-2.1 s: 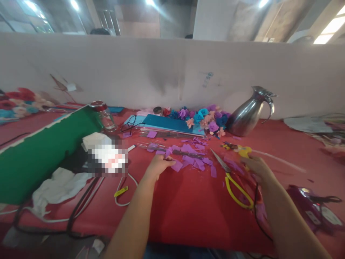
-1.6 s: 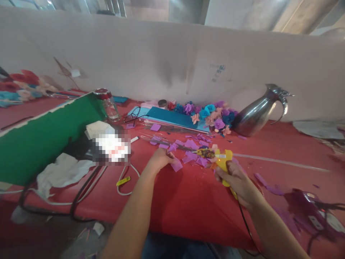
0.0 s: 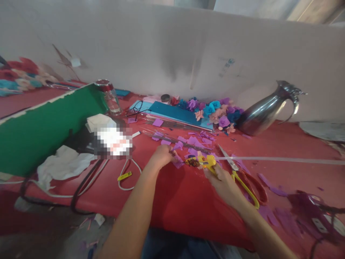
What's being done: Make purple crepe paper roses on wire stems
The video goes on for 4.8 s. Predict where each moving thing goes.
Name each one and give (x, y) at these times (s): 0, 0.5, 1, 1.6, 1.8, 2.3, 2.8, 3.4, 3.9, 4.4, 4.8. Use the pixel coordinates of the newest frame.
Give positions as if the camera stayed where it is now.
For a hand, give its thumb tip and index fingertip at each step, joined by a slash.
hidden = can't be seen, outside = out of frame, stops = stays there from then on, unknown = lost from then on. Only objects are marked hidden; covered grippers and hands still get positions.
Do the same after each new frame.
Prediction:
yellow hot glue gun: (209, 162) (256, 149) (255, 153) stops
purple crepe paper rose on wire stem: hidden (180, 142) (185, 149) (190, 137) (190, 137) (196, 140) stops
purple crepe paper petal: (178, 161) (185, 155) (189, 154) hidden hidden hidden hidden hidden hidden hidden hidden
left hand: (176, 161)/(176, 159) (182, 151)/(183, 150) (187, 150)/(190, 143) (193, 144)/(189, 147) (194, 144)/(188, 147) (197, 146)/(195, 145) (197, 148)/(195, 146) (196, 147)/(194, 148) (195, 147)/(193, 144) (195, 147)/(194, 146) (196, 147)/(196, 145)
right hand: (205, 170)/(205, 171) (250, 147)/(258, 157) (194, 154)/(186, 157) (214, 138)/(208, 141) (213, 138)/(205, 141) (211, 139)/(202, 143) (209, 139)/(200, 143) (212, 139)/(203, 141) (198, 147)/(193, 145) stops

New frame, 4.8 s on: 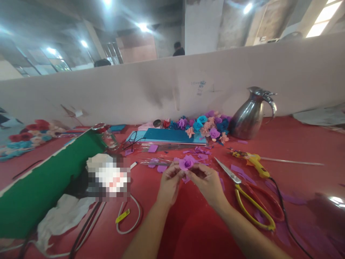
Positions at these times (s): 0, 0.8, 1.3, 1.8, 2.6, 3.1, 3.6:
yellow hot glue gun: (254, 160) (254, 160) (254, 160) (254, 160) (254, 160) (253, 159) (251, 147)
purple crepe paper rose on wire stem: (187, 164) (190, 163) (187, 164) (188, 162) (186, 158) (185, 157) (179, 156)
left hand: (187, 171)/(187, 168) (184, 171)/(186, 169) (184, 171)/(183, 166) (186, 172)/(182, 167) (184, 169)/(180, 162) (181, 166)/(180, 162) (178, 165)/(177, 163)
right hand: (186, 171)/(184, 170) (186, 172)/(186, 169) (185, 172)/(185, 169) (186, 172)/(186, 171) (186, 171)/(185, 166) (249, 164)/(259, 166) (243, 157)/(245, 154)

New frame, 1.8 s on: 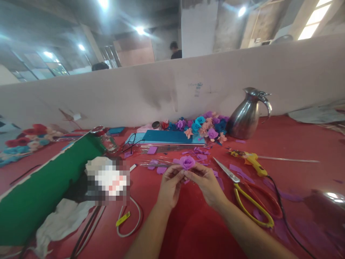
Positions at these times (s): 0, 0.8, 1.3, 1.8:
yellow hot glue gun: (251, 159) (251, 159) (250, 158) (248, 147)
purple crepe paper rose on wire stem: (187, 163) (185, 159) (184, 158) (178, 157)
left hand: (185, 173)/(181, 168) (183, 170)/(179, 163) (180, 167)/(179, 163) (177, 166)/(176, 164)
right hand: (185, 173)/(186, 172) (186, 171)/(184, 167) (247, 163)/(257, 165) (241, 157)/(242, 153)

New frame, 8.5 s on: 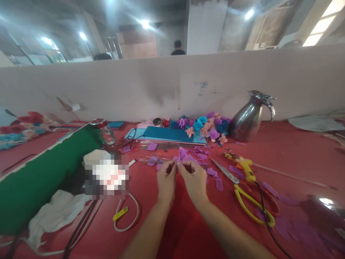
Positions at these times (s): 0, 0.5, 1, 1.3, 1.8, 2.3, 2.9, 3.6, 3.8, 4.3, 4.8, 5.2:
purple crepe paper rose on wire stem: (183, 154) (186, 154) (184, 153) (185, 154) (184, 154) (184, 154) (181, 162) (181, 161) (182, 162) (181, 162) (183, 163) (184, 163)
right hand: (180, 164)/(179, 166) (183, 162)/(185, 166) (185, 162)/(186, 164) (184, 162)/(184, 162) (181, 168)/(179, 166) (184, 164)/(182, 163) (196, 161)/(192, 159) (195, 160)/(190, 159) (193, 161)/(187, 163) (193, 160)/(190, 166) (189, 167)/(186, 169) (190, 167)/(186, 168)

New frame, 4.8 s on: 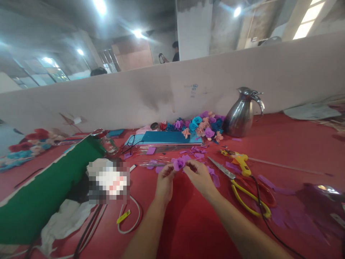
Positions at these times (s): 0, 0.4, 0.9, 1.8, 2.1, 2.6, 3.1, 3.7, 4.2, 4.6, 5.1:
purple crepe paper rose on wire stem: (179, 164) (179, 164) (179, 164) (178, 166) (177, 165) (176, 165) (174, 164) (187, 174) (158, 156) (135, 157) (130, 160)
left hand: (179, 169)/(178, 166) (179, 168)/(178, 166) (180, 170)/(179, 167) (181, 170)/(180, 166) (179, 171)/(177, 167) (178, 170)/(177, 164) (178, 170)/(177, 166) (185, 177)/(186, 175) (164, 164)/(161, 164) (141, 163)/(140, 164) (136, 166)/(137, 167)
right hand: (184, 167)/(181, 170) (185, 167)/(182, 169) (184, 165)/(182, 168) (184, 162)/(186, 170) (185, 162)/(187, 169) (180, 168)/(181, 172) (185, 166)/(185, 169) (187, 162)/(187, 168) (197, 159)/(194, 154) (195, 159)/(192, 160) (162, 175)/(161, 176)

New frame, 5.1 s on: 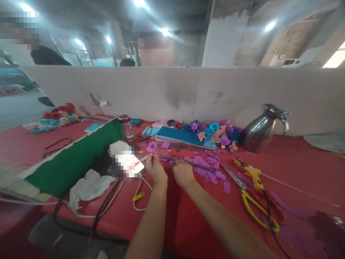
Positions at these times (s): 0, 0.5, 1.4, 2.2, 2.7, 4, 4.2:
yellow hot glue gun: (254, 174) (254, 174) (254, 174) (254, 174) hidden (216, 183) (216, 183)
purple crepe paper rose on wire stem: (152, 147) (157, 147) (175, 149) (180, 157) (181, 156) hidden hidden
purple crepe paper petal: hidden hidden (186, 164) (197, 167) (197, 172) (193, 180) (193, 180)
left hand: (156, 154)/(156, 155) (159, 153)/(159, 154) (183, 158)/(182, 153) (199, 167)/(198, 166) (197, 169)/(194, 167) (191, 176)/(191, 177) (191, 178)/(191, 177)
right hand: (176, 167)/(174, 168) (177, 166)/(174, 167) (187, 160)/(185, 162) (204, 171)/(201, 161) unknown

